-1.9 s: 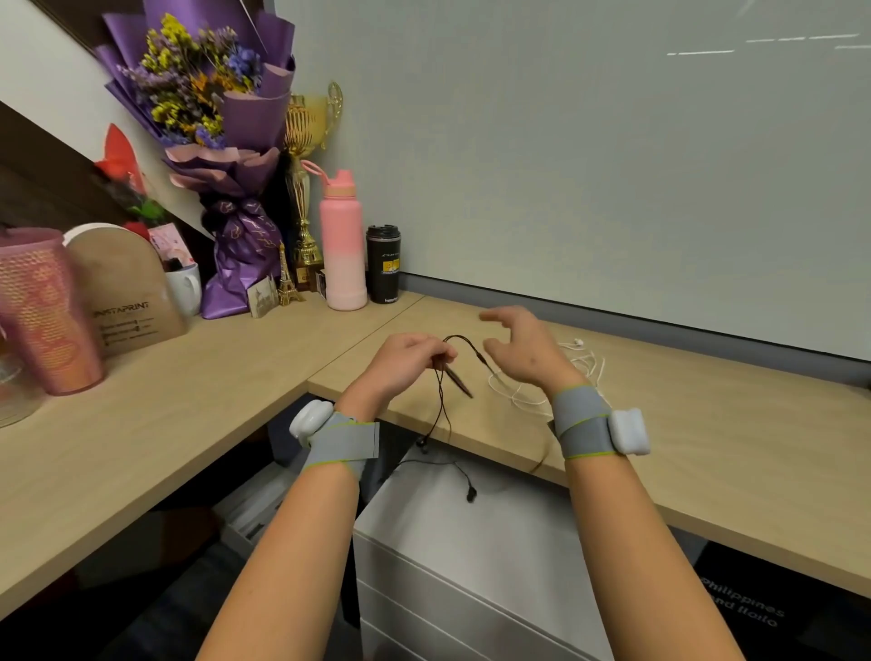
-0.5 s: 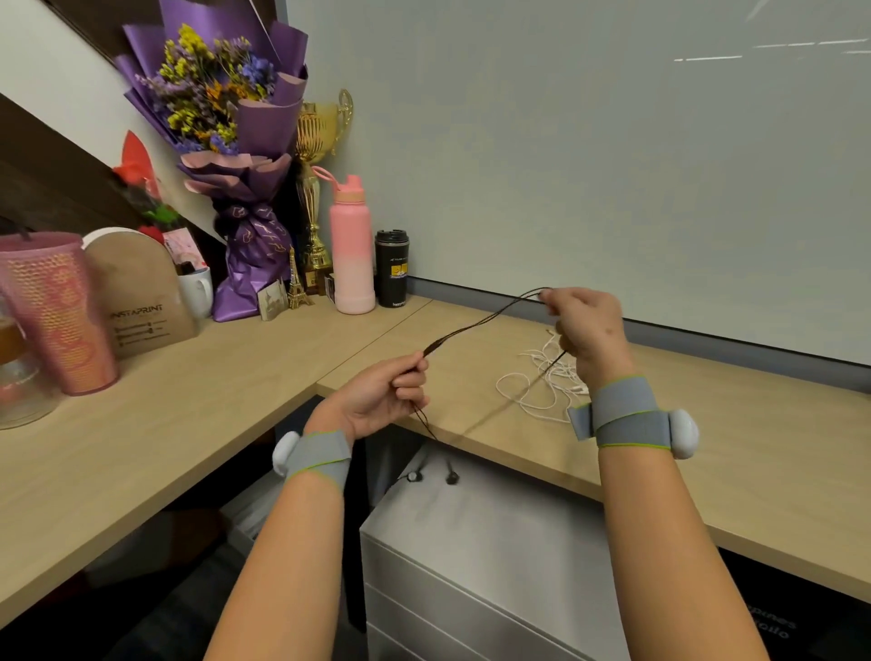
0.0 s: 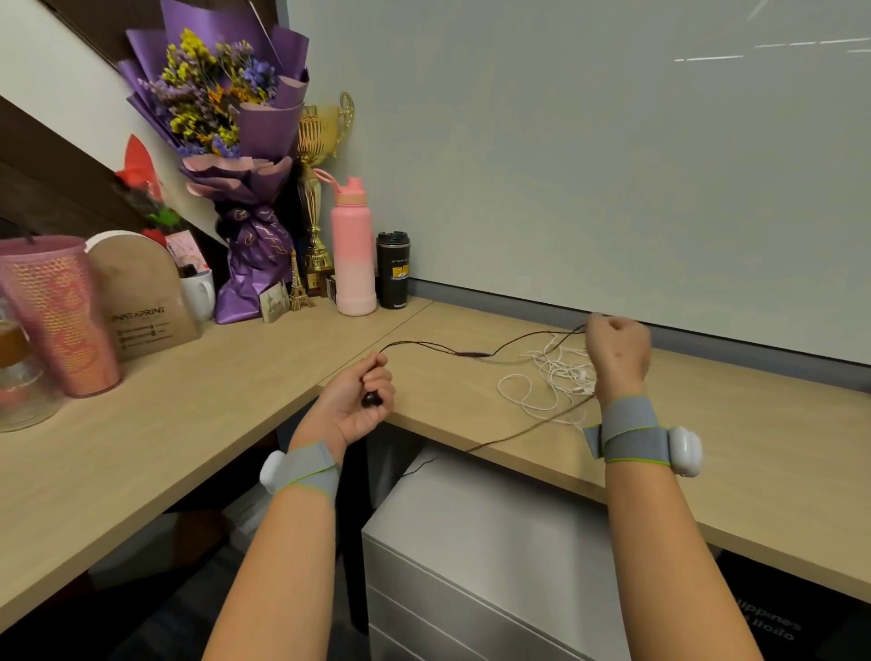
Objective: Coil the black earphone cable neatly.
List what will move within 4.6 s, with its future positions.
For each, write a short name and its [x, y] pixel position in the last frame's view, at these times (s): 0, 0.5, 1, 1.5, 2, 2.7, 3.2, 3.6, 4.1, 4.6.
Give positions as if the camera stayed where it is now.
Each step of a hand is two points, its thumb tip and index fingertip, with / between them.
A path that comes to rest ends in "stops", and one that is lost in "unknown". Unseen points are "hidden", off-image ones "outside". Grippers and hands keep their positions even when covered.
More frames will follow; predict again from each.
black earphone cable: [474, 354] [430, 368] [425, 345] [436, 331] [436, 321] [388, 353] [373, 367] [408, 371] [418, 373] [412, 369]
left hand: [377, 356]/[381, 362] [421, 324]/[431, 334] [382, 310]/[395, 301] [400, 364]/[405, 347] [405, 319]/[423, 331] [331, 306]/[353, 303] [287, 306]/[308, 312] [398, 319]/[419, 323] [428, 355]/[442, 351] [416, 346]/[435, 345]
right hand: [591, 324]/[583, 336] [451, 342]/[429, 364] [451, 365]/[435, 377] [450, 318]/[443, 333] [463, 317]/[451, 319] [415, 381]/[410, 394] [456, 394]/[447, 420] [429, 339]/[416, 342] [424, 332]/[433, 325] [435, 338]/[428, 334]

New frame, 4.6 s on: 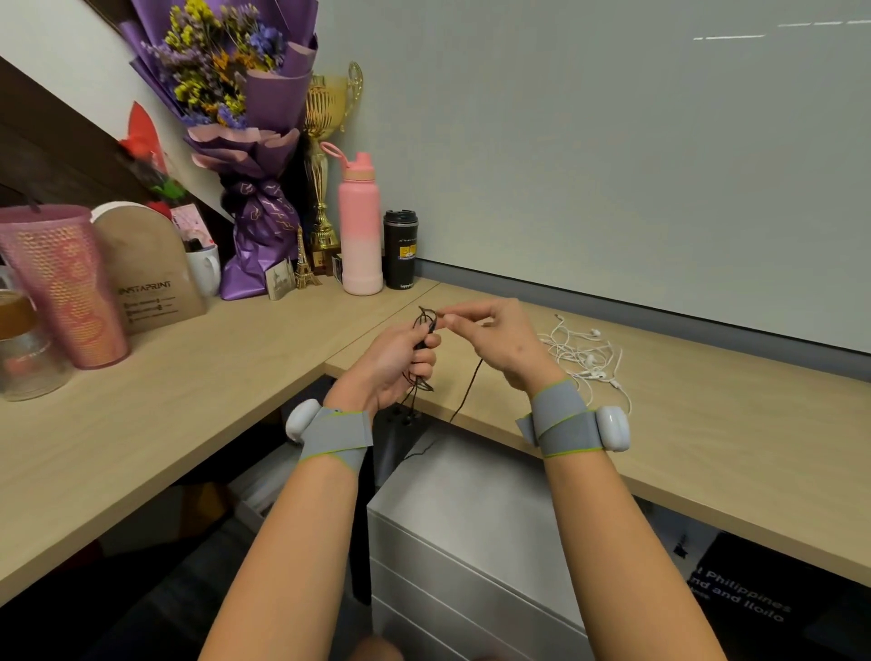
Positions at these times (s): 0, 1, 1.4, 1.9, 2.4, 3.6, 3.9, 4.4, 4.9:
black earphone cable: [422, 348] [388, 342] [378, 348] [425, 353] [426, 363] [404, 374] [393, 366] [424, 364] [434, 369]
left hand: [427, 325]/[446, 324] [359, 303]/[377, 298] [355, 293]/[368, 289] [430, 314]/[447, 334] [443, 343]/[454, 354] [388, 337]/[398, 337] [355, 331]/[378, 334] [431, 338]/[440, 353] [444, 365]/[456, 369]
right hand: [447, 317]/[439, 312] [417, 393]/[421, 391] [432, 419]/[432, 448] [441, 326]/[439, 328] [448, 321]/[459, 314] [412, 379]/[413, 370] [446, 379]/[435, 380] [444, 361]/[441, 343] [448, 333]/[463, 328]

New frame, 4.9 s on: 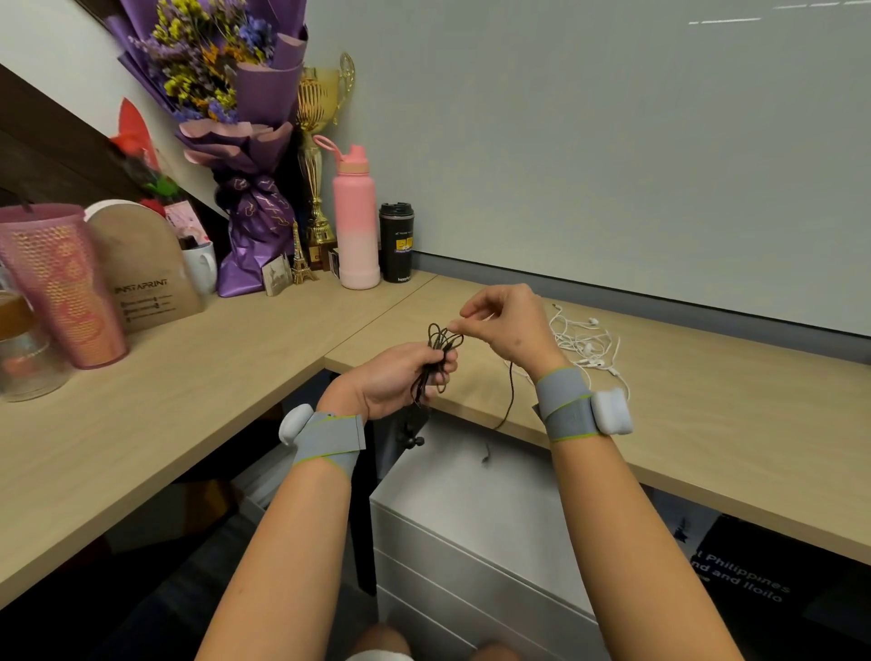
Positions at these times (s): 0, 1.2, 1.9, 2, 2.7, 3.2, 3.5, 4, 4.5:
black earphone cable: [433, 360] [395, 343] [445, 353] [447, 354] [440, 371] [436, 385] [438, 374] [426, 372] [429, 370]
left hand: [443, 356]/[454, 359] [393, 317]/[409, 327] [459, 334]/[460, 354] [460, 327]/[463, 347] [437, 367]/[437, 386] [439, 375]/[456, 394] [436, 369]/[440, 384] [430, 364]/[437, 370] [424, 373]/[418, 390]
right hand: [446, 323]/[461, 318] [447, 346]/[437, 333] [465, 310]/[458, 306] [465, 319]/[453, 315] [444, 349]/[440, 341] [442, 349]/[441, 364] [445, 348]/[446, 374] [424, 376]/[427, 341] [435, 366]/[431, 368]

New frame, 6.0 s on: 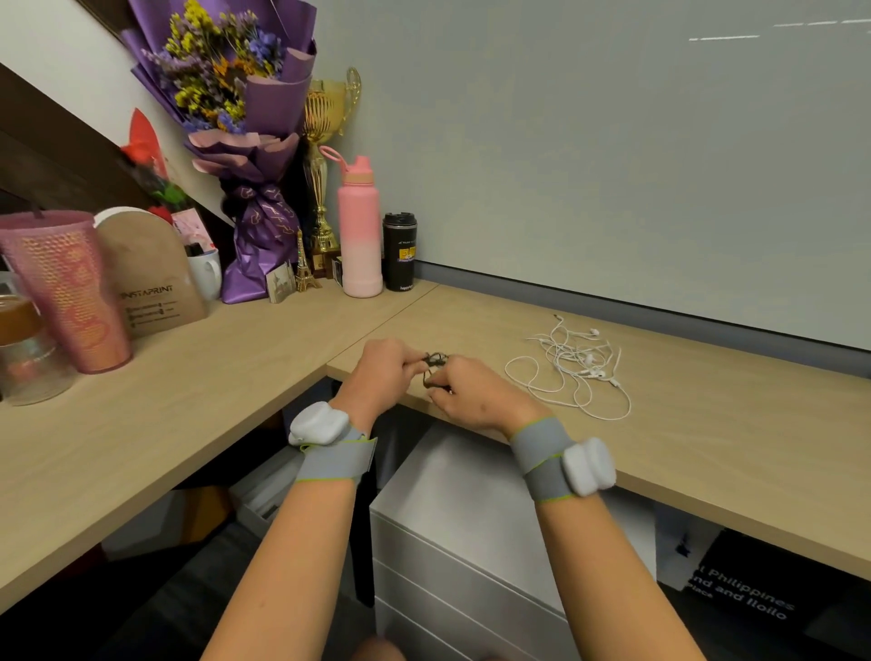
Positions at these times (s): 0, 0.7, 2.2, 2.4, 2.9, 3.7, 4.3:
black earphone cable: [433, 364] [444, 346] [436, 365] [454, 385] [446, 350] [431, 353] [424, 357]
left hand: [423, 362]/[426, 361] [436, 351]/[437, 345] [429, 365]/[437, 373] [439, 375]/[449, 379] [434, 353]/[438, 345] [422, 355]/[429, 353] [413, 355]/[422, 359]
right hand: [435, 386]/[450, 403] [451, 374]/[450, 374] [448, 372]/[427, 369] [453, 352]/[450, 344] [459, 372]/[468, 365] [445, 355]/[434, 351] [433, 358]/[429, 363]

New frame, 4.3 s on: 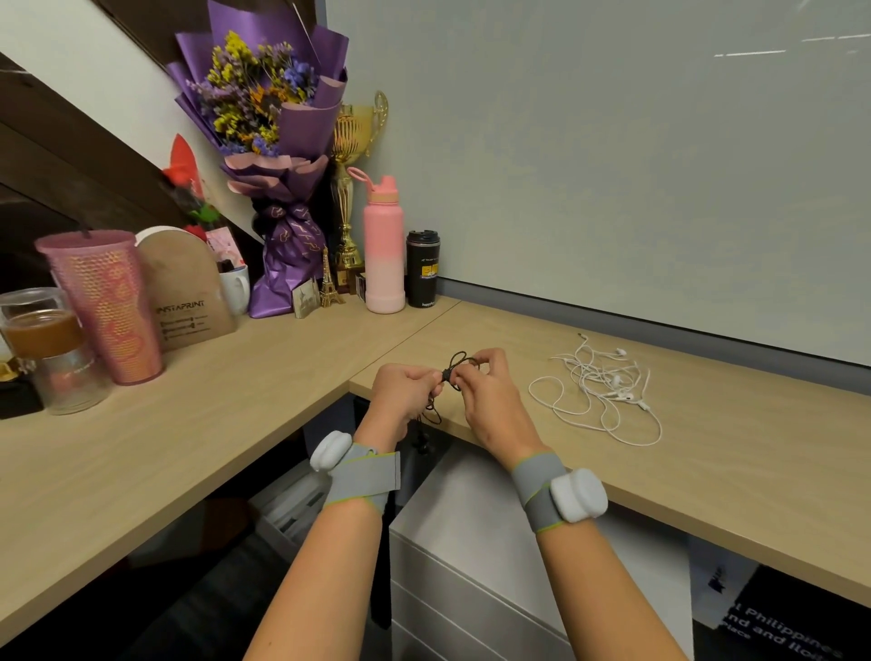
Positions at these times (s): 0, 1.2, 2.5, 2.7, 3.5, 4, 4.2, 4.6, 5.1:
black earphone cable: [448, 375] [450, 387] [461, 385] [464, 385] [464, 368] [466, 361] [463, 366] [472, 370] [490, 393]
left hand: [437, 373]/[445, 377] [447, 382]/[453, 374] [457, 380]/[458, 369] [462, 375]/[463, 366] [463, 358]/[467, 351] [465, 357]/[462, 344] [466, 357]/[461, 346] [461, 367]/[462, 355] [476, 389]/[481, 379]
right hand: [457, 377]/[452, 382] [454, 388]/[458, 388] [471, 378]/[470, 383] [473, 379]/[473, 383] [469, 368]/[470, 361] [474, 355]/[479, 332] [474, 353]/[466, 338] [476, 341]/[474, 336] [490, 364]/[501, 363]

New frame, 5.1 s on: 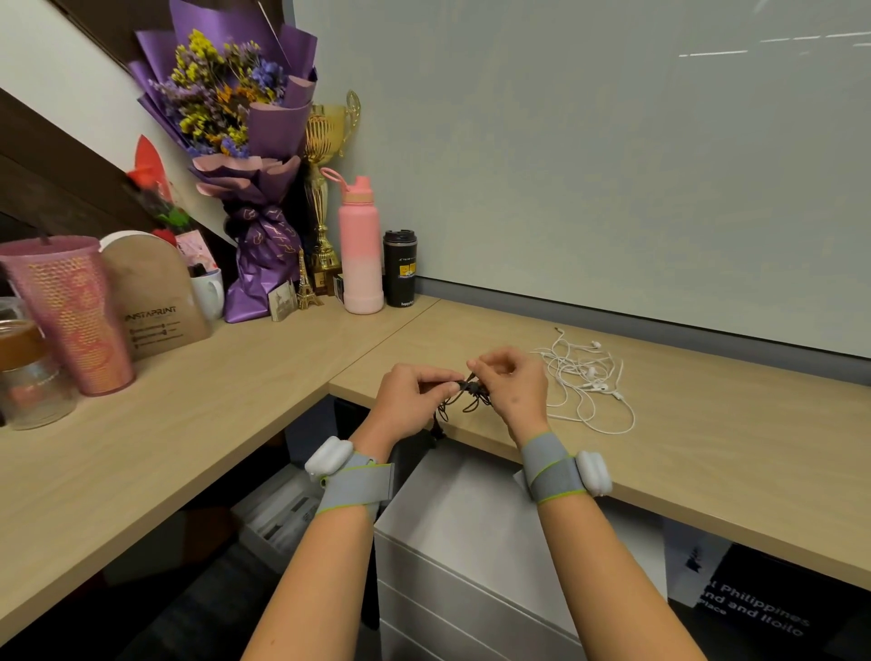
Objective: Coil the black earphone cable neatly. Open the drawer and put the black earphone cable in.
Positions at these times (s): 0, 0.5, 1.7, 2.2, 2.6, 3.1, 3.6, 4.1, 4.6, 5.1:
black earphone cable: [468, 388] [451, 391] [449, 512] [481, 547] [492, 535] [455, 527] [413, 584] [413, 635] [397, 643] [397, 636]
white cabinet top drawer: [483, 605] [483, 605] [483, 605] [483, 605] [486, 618] [482, 649] outside stops
left hand: [454, 386]/[459, 375] [453, 373]/[449, 367] [439, 512]/[439, 523] [441, 604]/[450, 610] [384, 535]/[376, 533] [376, 548]/[364, 552] [365, 570]/[379, 571] [378, 644]/[394, 646] [374, 647]/[382, 616] [373, 638]/[371, 635]
right hand: [468, 360]/[479, 359] [463, 364]/[465, 399] [473, 499]/[472, 513] [521, 527]/[508, 542] [513, 515]/[512, 526] [473, 507]/[465, 513] [427, 569]/[416, 580] [421, 615]/[429, 608] [413, 610]/[407, 611] [396, 607]/[412, 599]

